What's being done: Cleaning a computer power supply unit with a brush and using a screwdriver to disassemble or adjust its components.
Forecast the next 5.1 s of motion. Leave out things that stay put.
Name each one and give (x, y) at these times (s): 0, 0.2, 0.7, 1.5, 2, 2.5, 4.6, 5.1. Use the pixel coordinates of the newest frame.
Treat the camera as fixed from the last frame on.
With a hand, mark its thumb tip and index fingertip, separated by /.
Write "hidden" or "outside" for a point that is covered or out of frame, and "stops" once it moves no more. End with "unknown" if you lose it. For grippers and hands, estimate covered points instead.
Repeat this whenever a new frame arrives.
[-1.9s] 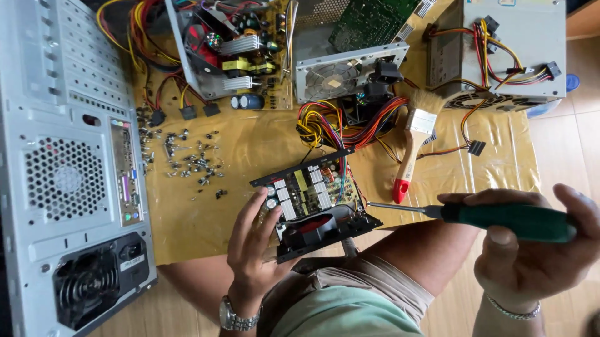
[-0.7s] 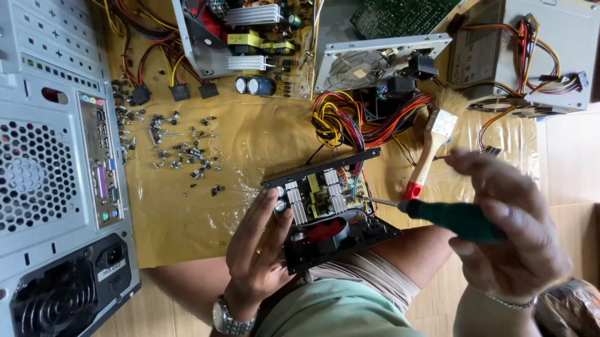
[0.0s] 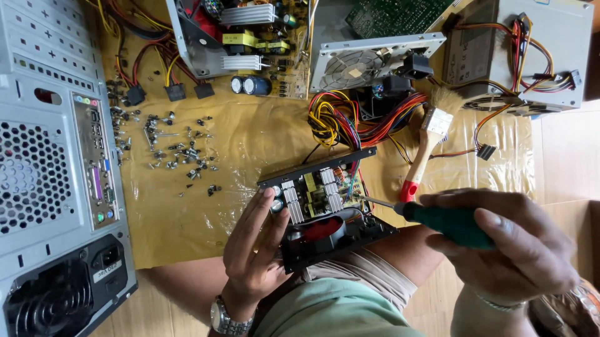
small silver screw: (357, 196) (359, 197) (358, 198) (359, 200) (357, 208) (355, 210) hidden hidden
left hand: (305, 246)/(286, 212) (301, 247)/(288, 211) (297, 246)/(285, 213) (292, 243)/(286, 213) (313, 262)/(285, 218) (316, 256)/(285, 219) (194, 237)/(193, 219) (180, 218)/(181, 209)
right hand: (428, 242)/(485, 211) (436, 228)/(491, 198) (426, 232)/(486, 206) (466, 253)/(489, 202) (477, 255)/(487, 199) (459, 236)/(488, 191) unknown

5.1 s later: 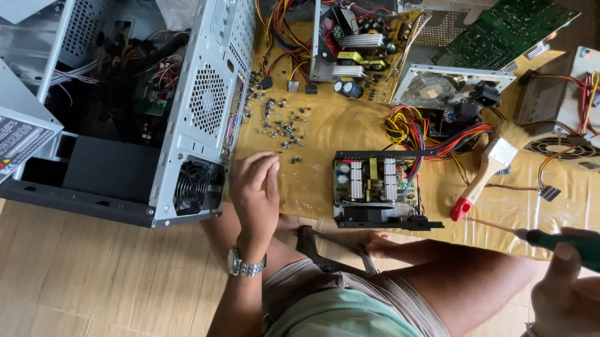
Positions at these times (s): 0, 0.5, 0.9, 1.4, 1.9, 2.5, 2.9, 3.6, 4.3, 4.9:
green-handled screwdriver: hidden (544, 241) (555, 249) (510, 294) (508, 284) (487, 251) (425, 216) (389, 201) (380, 201) (376, 200)
open black power supply with red fan: (380, 189) (380, 189) (380, 189) (380, 189) (380, 189) (380, 189) (380, 189) (370, 188) stops
small silver screw: hidden hidden (298, 162) (336, 243) (355, 248) (356, 233) (332, 204) hidden hidden hidden
left hand: (277, 163)/(280, 157) (296, 160)/(294, 155) (296, 168)/(296, 163) (342, 252)/(334, 242) (354, 259)/(346, 250) (353, 257)/(335, 214) (340, 228)/(321, 195) (343, 229)/(323, 165) (338, 226)/(323, 185) (337, 223)/(317, 191)

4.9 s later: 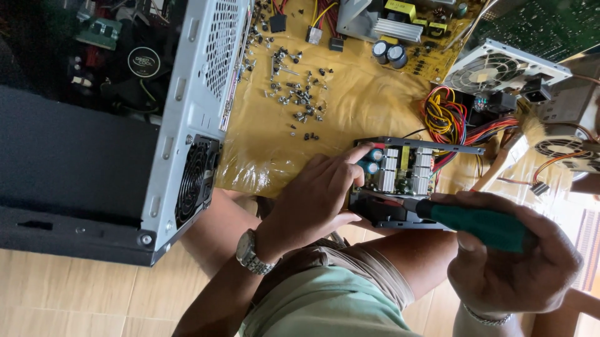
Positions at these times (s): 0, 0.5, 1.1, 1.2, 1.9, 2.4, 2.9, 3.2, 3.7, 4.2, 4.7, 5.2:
green-handled screwdriver: (445, 214) (441, 214) (427, 202) (425, 211) (435, 216) (430, 215) (440, 215) (445, 225) (442, 216) (440, 212) (433, 201) (448, 202)
left hand: (359, 221)/(353, 190) (358, 222)/(349, 191) (358, 221)/(355, 188) (359, 221)/(356, 188) (422, 231)/(440, 189) (427, 236)/(449, 198) (423, 227)/(438, 181) (427, 230)/(435, 198) (417, 235)/(431, 195) (422, 225)/(429, 192) (419, 216)/(426, 189) (418, 246)/(423, 181)
right hand: (467, 233)/(521, 209) (461, 231)/(512, 209) (422, 211)/(481, 191) (415, 210)/(476, 192) (454, 247)/(483, 196) (429, 229)/(466, 197) (432, 226)/(478, 185) (448, 249)/(472, 195) (427, 231)/(469, 190) (412, 215)/(461, 191) (413, 203)/(458, 169) (417, 203)/(468, 175)

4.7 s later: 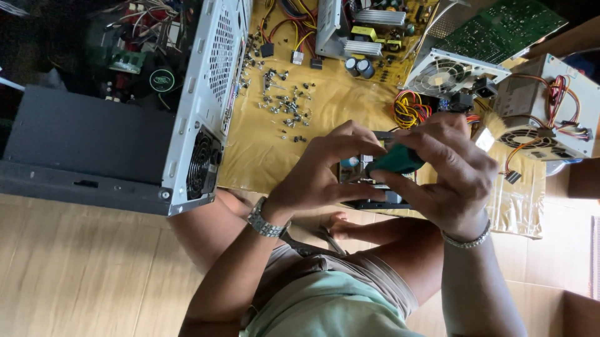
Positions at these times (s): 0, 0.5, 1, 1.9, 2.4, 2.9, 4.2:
green-handled screwdriver: (388, 164) (398, 162) (427, 175) (445, 229) (449, 211) (458, 209) (532, 281)
open black power supply with red fan: (379, 170) (379, 170) (387, 176) (416, 175) (421, 164) (424, 166) (435, 170)
small silver screw: hidden hidden hidden hidden hidden (277, 105) (408, 254)
left hand: (382, 181)/(387, 160) (383, 205)/(378, 148) (382, 217)/(358, 212) (341, 175)/(339, 163) (283, 120)/(288, 109) (271, 110)/(275, 99) (403, 252)/(401, 248)
right hand: (375, 170)/(401, 133) (376, 167)/(409, 137) (440, 183)/(483, 155) (405, 233)/(445, 202) (430, 203)/(443, 191) (446, 200)/(452, 189) (597, 315)/(592, 285)

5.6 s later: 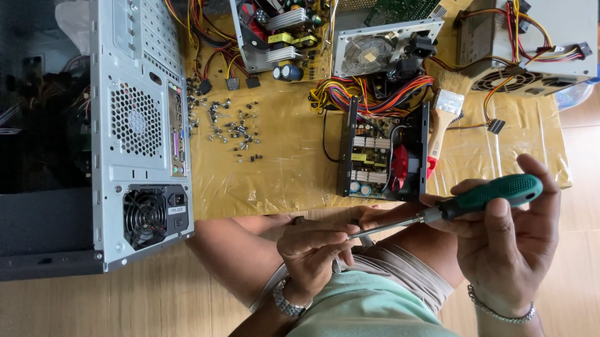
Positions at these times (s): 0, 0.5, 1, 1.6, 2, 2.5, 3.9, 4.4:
green-handled screwdriver: (455, 206) (471, 206) (401, 194) (386, 200) (381, 198) (361, 189) (367, 203) (374, 205)
small silver screw: (349, 237) (360, 205) hidden hidden hidden hidden hidden hidden
left hand: (346, 241)/(347, 237) (334, 214)/(317, 192) (332, 205)/(325, 190) (337, 209)/(329, 191) (330, 202)/(322, 181) (354, 205)/(363, 179) (359, 210)/(368, 179) (354, 207)/(367, 186)
right hand: (502, 203)/(522, 164) (497, 214)/(575, 178) (410, 208)/(447, 174) (391, 212)/(420, 186) (380, 210)/(405, 180) (362, 218)/(367, 174) (358, 214)/(361, 178) (363, 220)/(358, 188)

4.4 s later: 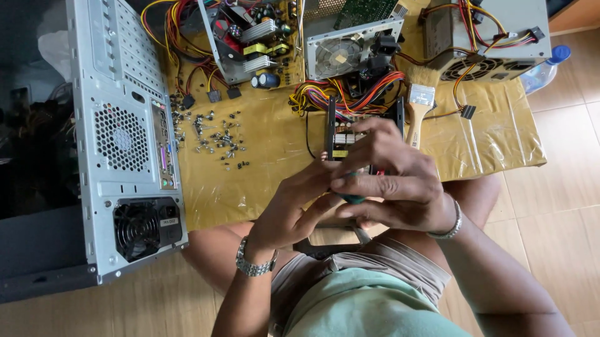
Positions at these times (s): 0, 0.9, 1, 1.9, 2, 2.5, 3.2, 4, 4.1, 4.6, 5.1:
green-handled screwdriver: (351, 193) (346, 179) (350, 188) (346, 192) (340, 185) (344, 194) (568, 157) (485, 130) (491, 133) stops
open black power supply with red fan: (365, 142) (367, 145) (366, 145) (366, 146) (365, 147) (367, 148) (376, 154) (322, 170) (328, 168) (324, 158) (326, 155)
wooden paintbrush with red tip: (417, 112) (417, 112) (417, 112) (417, 112) (417, 112) (417, 112) (417, 112) (417, 112) (417, 112) (422, 169) (436, 174)
left hand: (337, 200)/(349, 179) (361, 193)/(313, 159) (366, 190)/(319, 160) (356, 188)/(322, 157) (359, 189)/(323, 156) (362, 190)/(327, 161) (418, 210)/(334, 178) (321, 210)/(277, 169) (323, 204)/(283, 165) (337, 200)/(319, 188) (354, 185)/(347, 163)
right hand: (342, 209)/(333, 178) (332, 207)/(326, 174) (333, 208)/(328, 166) (326, 200)/(323, 176) (317, 199)/(315, 168) (326, 202)/(316, 170) outside (468, 142)/(482, 134) (422, 164)/(433, 137) (434, 201)/(436, 191) (414, 175)/(417, 155)

